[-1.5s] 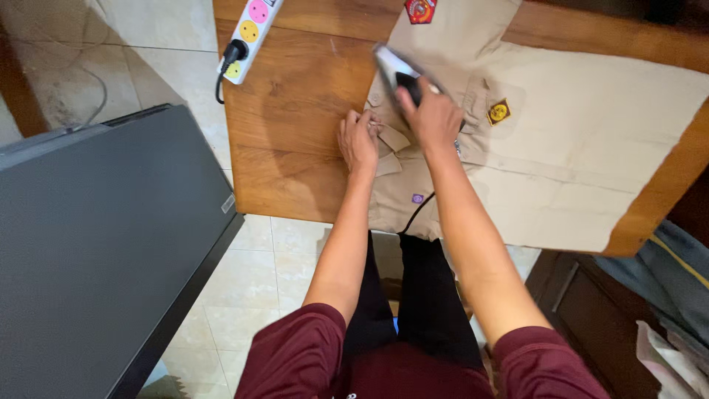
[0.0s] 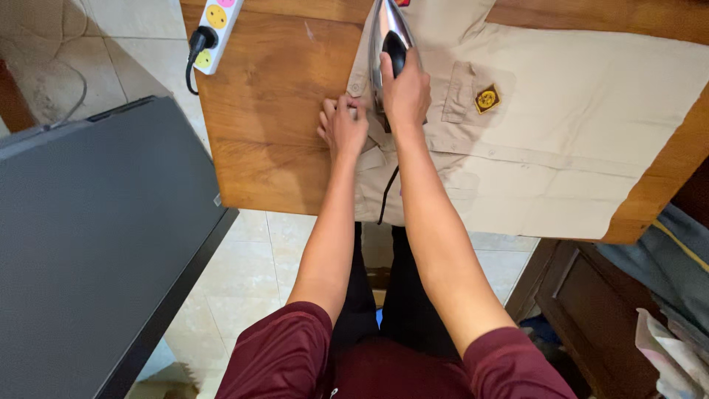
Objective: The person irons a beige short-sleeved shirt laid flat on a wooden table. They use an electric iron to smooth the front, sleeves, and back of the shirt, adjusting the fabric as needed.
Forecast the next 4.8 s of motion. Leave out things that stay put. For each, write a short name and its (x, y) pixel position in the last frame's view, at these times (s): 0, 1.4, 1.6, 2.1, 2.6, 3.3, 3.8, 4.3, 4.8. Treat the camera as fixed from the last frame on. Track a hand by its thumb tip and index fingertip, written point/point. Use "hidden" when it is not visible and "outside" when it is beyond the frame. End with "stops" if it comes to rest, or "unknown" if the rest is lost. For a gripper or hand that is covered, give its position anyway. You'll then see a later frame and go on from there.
silver electric iron with black handle: (393, 60) (394, 73) (390, 93) (397, 92) (424, 108) (452, 96) (459, 84) (464, 86) (458, 78)
left hand: (362, 108)/(354, 107) (356, 98)/(356, 97) (358, 99)/(355, 97) (357, 96)/(353, 92) (382, 106)/(378, 91) (442, 110)/(444, 101) (450, 111)/(448, 101) (450, 142)/(452, 104) (453, 131)/(446, 109)
right hand: (385, 58)/(404, 55) (387, 60)/(406, 79) (383, 84)/(404, 101) (392, 80)/(411, 97) (426, 94)/(434, 108) (459, 96)/(450, 106) (465, 84)/(457, 97) (463, 88)/(471, 101) (449, 94)/(469, 96)

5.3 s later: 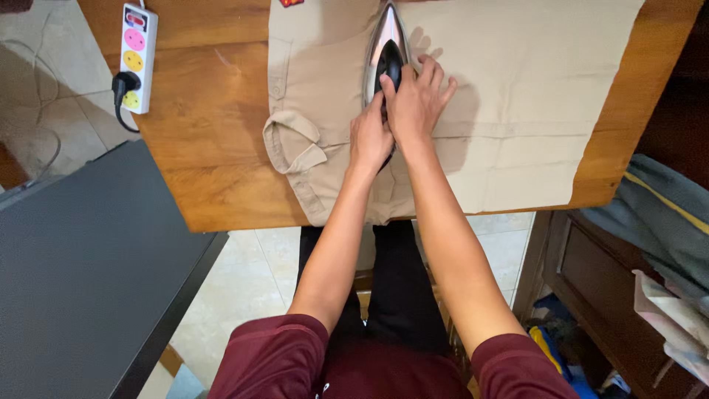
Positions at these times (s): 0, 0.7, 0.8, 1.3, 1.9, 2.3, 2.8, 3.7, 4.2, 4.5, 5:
silver electric iron with black handle: (388, 69) (387, 82) (386, 81) (386, 71) (391, 54) (390, 65) (393, 66) (417, 49) (420, 41) (384, 75) (375, 78)
left hand: (394, 115)/(388, 95) (398, 122)/(388, 104) (397, 121)/(388, 102) (401, 115)/(391, 97) (400, 100)/(394, 77) (407, 105)/(397, 89) (409, 110)/(400, 93) (430, 99)/(421, 83) (433, 92)/(425, 67) (397, 128)/(387, 101) (386, 121)/(377, 100)
right hand: (384, 80)/(404, 76) (383, 90)/(402, 81) (383, 88)/(401, 78) (383, 76)/(404, 64) (389, 58)/(408, 52) (386, 69)/(406, 56) (389, 73)/(407, 67) (412, 59)/(431, 54) (417, 45)/(437, 39) (377, 89)/(394, 79) (369, 86)/(388, 79)

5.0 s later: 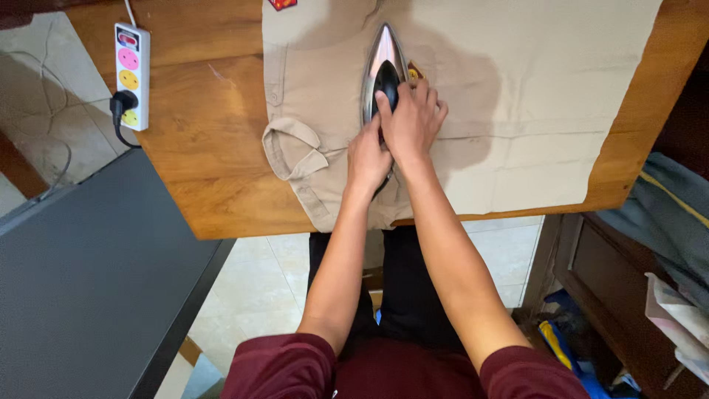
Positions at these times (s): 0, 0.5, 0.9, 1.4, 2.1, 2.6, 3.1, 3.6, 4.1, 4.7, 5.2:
silver electric iron with black handle: (385, 86) (385, 83) (383, 61) (381, 72) (388, 68) (395, 76) (398, 84) (399, 89) (396, 85) (397, 84) (397, 92)
left hand: (396, 130)/(386, 108) (393, 131)/(386, 101) (399, 111)/(387, 88) (397, 112)/(389, 97) (405, 117)/(393, 91) (410, 121)/(400, 99) (415, 129)/(404, 110) (418, 139)/(407, 124) (417, 132)/(404, 119) (414, 135)/(403, 123) (414, 142)/(405, 130)
right hand: (379, 94)/(399, 86) (381, 92)/(401, 86) (381, 68)/(399, 65) (378, 75)/(396, 70) (386, 73)/(406, 66) (391, 81)/(413, 75) (394, 86)/(413, 82) (398, 88)/(416, 85) (396, 79)/(417, 66) (395, 83)/(415, 80) (395, 95)/(417, 91)

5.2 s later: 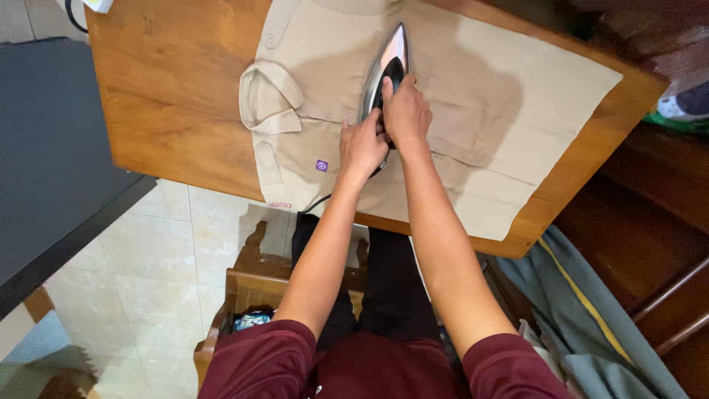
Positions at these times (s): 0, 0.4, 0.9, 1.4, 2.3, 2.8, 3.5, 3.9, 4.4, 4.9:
silver electric iron with black handle: (389, 79) (398, 104) (417, 56) (426, 50) (419, 85) (444, 51) (451, 62) (455, 65) (439, 104) (459, 97)
left hand: (387, 131)/(383, 117) (396, 154)/(391, 141) (411, 113)/(407, 97) (417, 105)/(413, 86) (411, 136)/(406, 120) (436, 96)/(431, 78) (441, 109)/(437, 93) (443, 110)/(441, 93) (429, 145)/(425, 133) (446, 141)/(445, 128)
right hand: (386, 80)/(405, 87) (397, 102)/(413, 107) (414, 55)/(432, 61) (423, 43)/(441, 49) (414, 87)/(433, 91) (445, 40)/(461, 46) (450, 54)/(467, 59) (455, 54)/(470, 62) (437, 97)/(451, 102) (457, 94)/(471, 103)

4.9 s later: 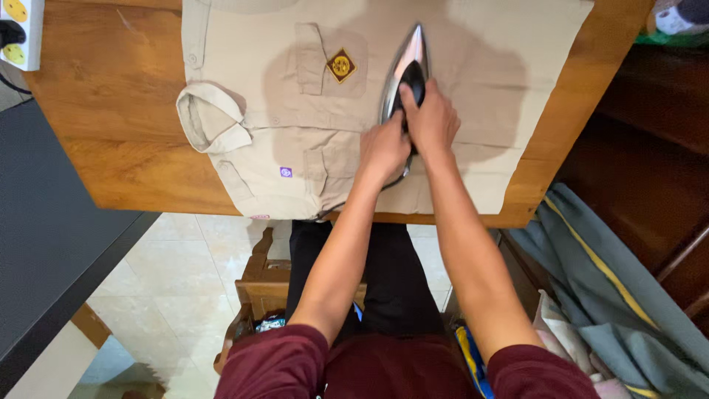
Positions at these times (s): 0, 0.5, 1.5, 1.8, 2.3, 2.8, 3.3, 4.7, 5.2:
silver electric iron with black handle: (408, 86) (410, 60) (400, 59) (391, 48) (354, 53) (353, 45) (351, 63) (361, 76) (372, 69)
left hand: (406, 134)/(403, 121) (404, 114)/(402, 104) (396, 110)/(393, 95) (388, 103)/(383, 85) (362, 106)/(354, 92) (366, 96)/(356, 80) (360, 118)/(349, 95) (369, 127)/(360, 111) (379, 126)/(370, 102)
right hand: (403, 84)/(423, 89) (407, 63)/(426, 67) (401, 64)/(415, 67) (389, 53)/(403, 57) (354, 60)/(371, 58) (354, 43)/(371, 45) (349, 63)/(369, 73) (360, 83)/(378, 89) (370, 74)/(388, 79)

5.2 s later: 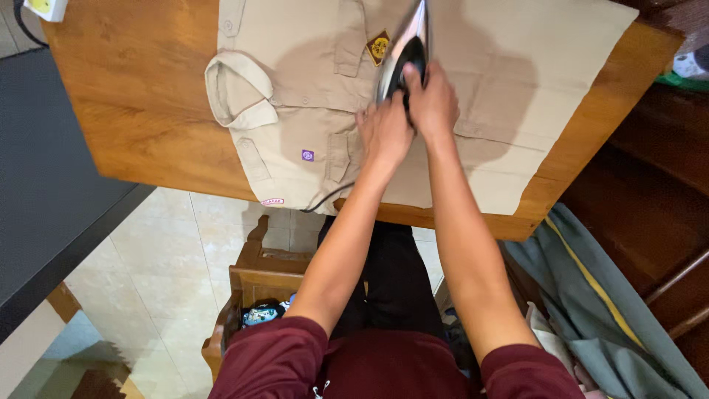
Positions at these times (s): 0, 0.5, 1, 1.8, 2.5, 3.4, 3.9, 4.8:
silver electric iron with black handle: (408, 62) (413, 53) (416, 74) (433, 81) (447, 90) (464, 56) (470, 64) (488, 59)
left hand: (407, 123)/(401, 97) (414, 111)/(406, 93) (415, 122)/(407, 115) (425, 131)/(419, 124) (440, 138)/(433, 123) (460, 107)/(450, 94) (458, 116)/(455, 97) (471, 109)/(470, 93)
right hand: (406, 68)/(422, 75) (413, 54)/(425, 62) (413, 76)/(429, 77) (427, 87)/(441, 89) (444, 95)/(455, 101) (466, 58)/(474, 64) (468, 71)/(478, 74) (491, 65)/(493, 67)

